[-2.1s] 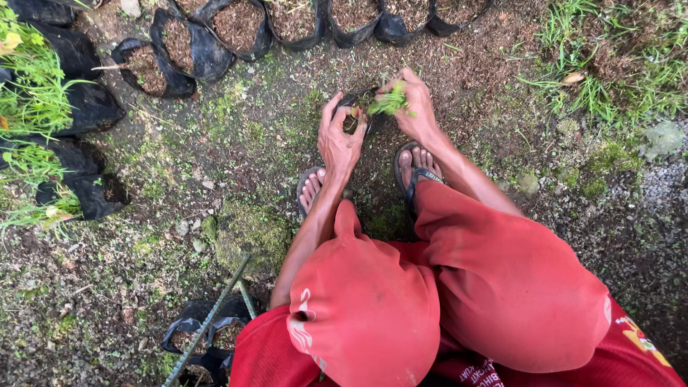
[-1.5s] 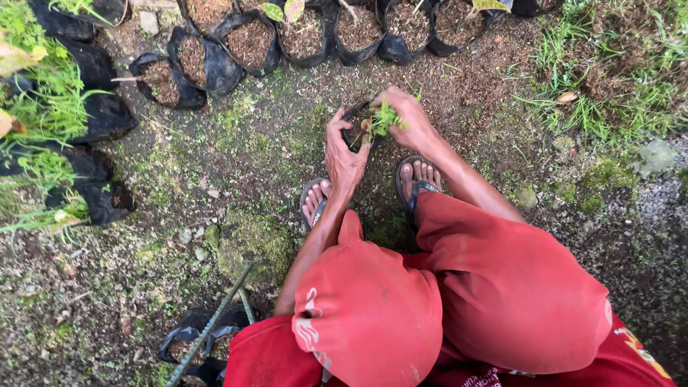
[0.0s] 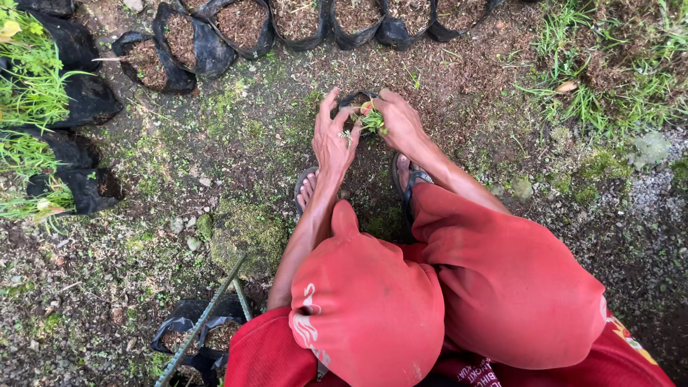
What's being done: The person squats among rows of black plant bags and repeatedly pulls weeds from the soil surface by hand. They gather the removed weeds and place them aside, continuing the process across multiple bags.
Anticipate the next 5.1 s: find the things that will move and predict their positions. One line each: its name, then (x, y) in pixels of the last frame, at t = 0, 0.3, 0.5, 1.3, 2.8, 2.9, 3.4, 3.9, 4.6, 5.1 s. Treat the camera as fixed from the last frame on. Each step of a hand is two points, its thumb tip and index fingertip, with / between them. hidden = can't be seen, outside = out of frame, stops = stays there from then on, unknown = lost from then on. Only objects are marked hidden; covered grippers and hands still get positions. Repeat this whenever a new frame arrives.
black plant bag with small red-leaf seedling: (357, 114) (362, 111) (355, 116) (360, 111) (238, 72) stops
black plant bag with yellow-green-leaf seedling: (80, 190) (80, 190) (80, 190) (80, 190) (59, 190) (56, 185) (200, 107) (367, 79) (374, 92) (380, 88)
small bunch of leafy green weeds: (372, 121) (399, 97) (364, 102) (440, 100) hidden hidden hidden hidden hidden hidden
long-bladed grass tuft: (34, 204) (34, 204) (34, 204) (34, 204) outside outside (172, 75) (386, 49) (399, 60) (414, 41)
left hand: (359, 122)/(354, 107) (358, 118)/(351, 117) (337, 116)/(334, 116) (357, 115)/(360, 114) (67, 174)/(107, 172) (77, 172)/(103, 160) (218, 128)/(217, 120) (344, 92)/(353, 99) (363, 90)/(361, 68) (370, 91)/(370, 67)
right hand: (385, 108)/(378, 113) (390, 98)/(388, 95) (375, 105)/(362, 94) (411, 119)/(413, 113) (457, 141)/(475, 125) (452, 139)/(472, 124) (442, 123)/(458, 104) (405, 103)/(403, 92) (375, 83)/(373, 67) (378, 79)/(372, 74)

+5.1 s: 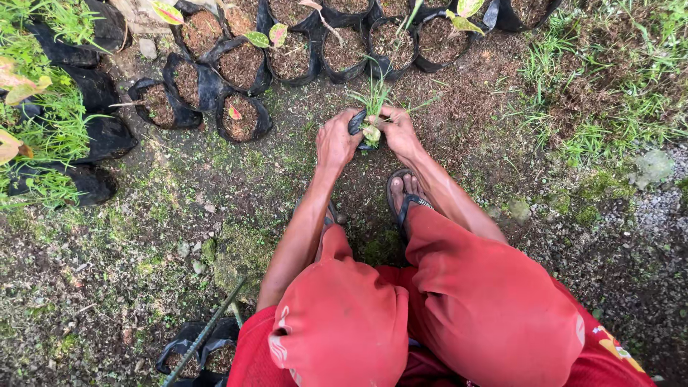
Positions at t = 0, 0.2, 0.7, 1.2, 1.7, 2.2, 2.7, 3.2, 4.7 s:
black plant bag with yellow-green-leaf seedling: (367, 131) (366, 138) (363, 136) (373, 140) (373, 140) (371, 139) (378, 131) (378, 133) (386, 136)
long-bladed grass tuft: (375, 102) (369, 106) (398, 99) (402, 98) (382, 104) (404, 101) (423, 104) hidden hidden
left hand: (359, 133)/(358, 112) (361, 131)/(360, 114) (353, 141)/(351, 124) (371, 130)/(370, 110) (370, 129)/(376, 115) (363, 124)/(367, 113) (361, 127)/(357, 117) (378, 150)/(362, 131) (367, 130)/(375, 114)
right hand: (367, 121)/(362, 117) (371, 127)/(369, 124) (387, 119)/(386, 114) (387, 118)/(387, 115) (389, 125)/(387, 121) (396, 117)/(394, 115) (411, 121)/(409, 120) (429, 127)/(430, 126) (395, 136)/(391, 131)

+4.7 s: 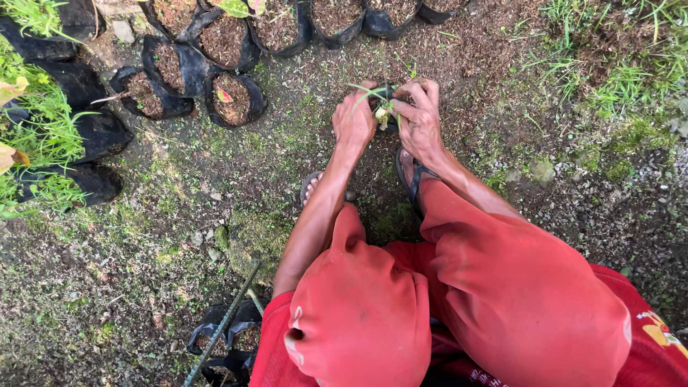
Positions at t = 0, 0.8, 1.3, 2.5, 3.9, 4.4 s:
left hand: (363, 104)/(369, 86) (383, 121)/(375, 105) (381, 103)/(381, 93) (379, 126)/(381, 95) (377, 121)/(363, 105) (368, 115)/(361, 124)
right hand: (393, 111)/(388, 106) (507, 71)/(516, 70) (395, 123)/(397, 110) (395, 113)/(392, 105) (380, 118)/(375, 112) (409, 112)/(407, 111)

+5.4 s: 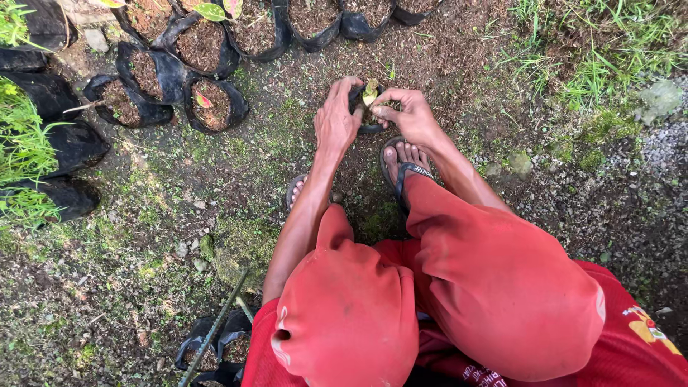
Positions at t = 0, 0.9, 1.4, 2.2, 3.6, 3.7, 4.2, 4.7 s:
left hand: (357, 107)/(353, 84) (363, 112)/(340, 102) (357, 118)/(340, 116) (362, 128)/(353, 136) (363, 102)/(349, 89) (360, 106)/(340, 94) (375, 116)/(373, 106) (375, 121)/(375, 110)
right hand: (381, 107)/(378, 105) (383, 109)/(381, 106) (374, 127)/(371, 115) (390, 116)/(390, 112) (453, 73)/(459, 66) (485, 55)/(500, 40) (383, 99)/(378, 87) (377, 90)/(374, 87)

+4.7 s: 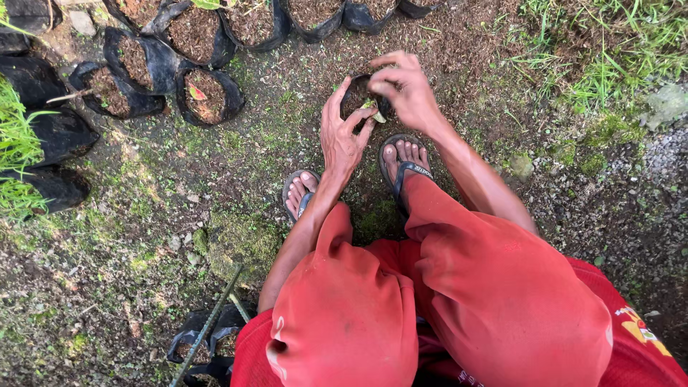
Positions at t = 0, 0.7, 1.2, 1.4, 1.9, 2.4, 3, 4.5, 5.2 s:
black plant bag with yellow-green-leaf seedling: (364, 102) (331, 119) (190, 148) (161, 111) stops
black plant bag with dense grass: (61, 137) (61, 137) (61, 137) (61, 137) outside outside (318, 101) (334, 103) (337, 104)
bushy clump of green grass: (17, 138) (17, 138) (17, 138) (17, 138) outside outside (311, 98) (326, 93) (327, 93)
left hand: (372, 121)/(372, 110) (310, 141)/(308, 149) (192, 179)/(183, 169) (149, 159)/(163, 150) (12, 152)/(24, 159) (142, 75)/(161, 91) (346, 117)/(341, 116) (348, 107)/(337, 78) (350, 104)/(336, 80)
right hand: (375, 89)/(372, 86) (413, 73)/(420, 61) (464, 104)/(484, 91) (455, 94)/(475, 84) (448, 106)/(470, 89) (403, 109)/(408, 93) (370, 117)/(373, 89) (360, 105)/(356, 91) (356, 99)/(352, 86)

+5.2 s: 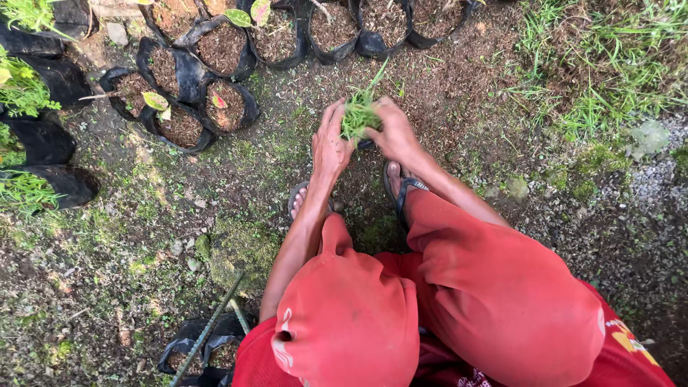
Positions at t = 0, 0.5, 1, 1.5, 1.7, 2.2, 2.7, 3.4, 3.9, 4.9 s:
black plant bag with dense grass: (362, 126) (359, 124) (360, 125) (359, 127) (358, 122) (355, 122) (364, 126) (377, 136) (374, 130) (382, 127)
bushy clump of green grass: (359, 115) (358, 110) (385, 106) (361, 115) (396, 101) (347, 128) (366, 137) (415, 130) (397, 118) (423, 97)
left hand: (361, 131)/(350, 109) (360, 125)/(332, 101) (354, 121)/(335, 88) (352, 119)/(333, 95) (358, 124)/(334, 97) (355, 132)/(335, 111) (354, 127)/(343, 101) (364, 136)/(359, 108) (379, 144)/(353, 113) (384, 140)/(374, 137)
right hand: (368, 126)/(365, 115) (373, 119)/(373, 110) (377, 113)/(372, 105) (366, 120)/(354, 114) (381, 113)/(374, 107) (363, 130)/(350, 123) (376, 136)/(367, 130) (398, 136)/(398, 132) (390, 135)/(386, 127) (410, 109)/(407, 103)

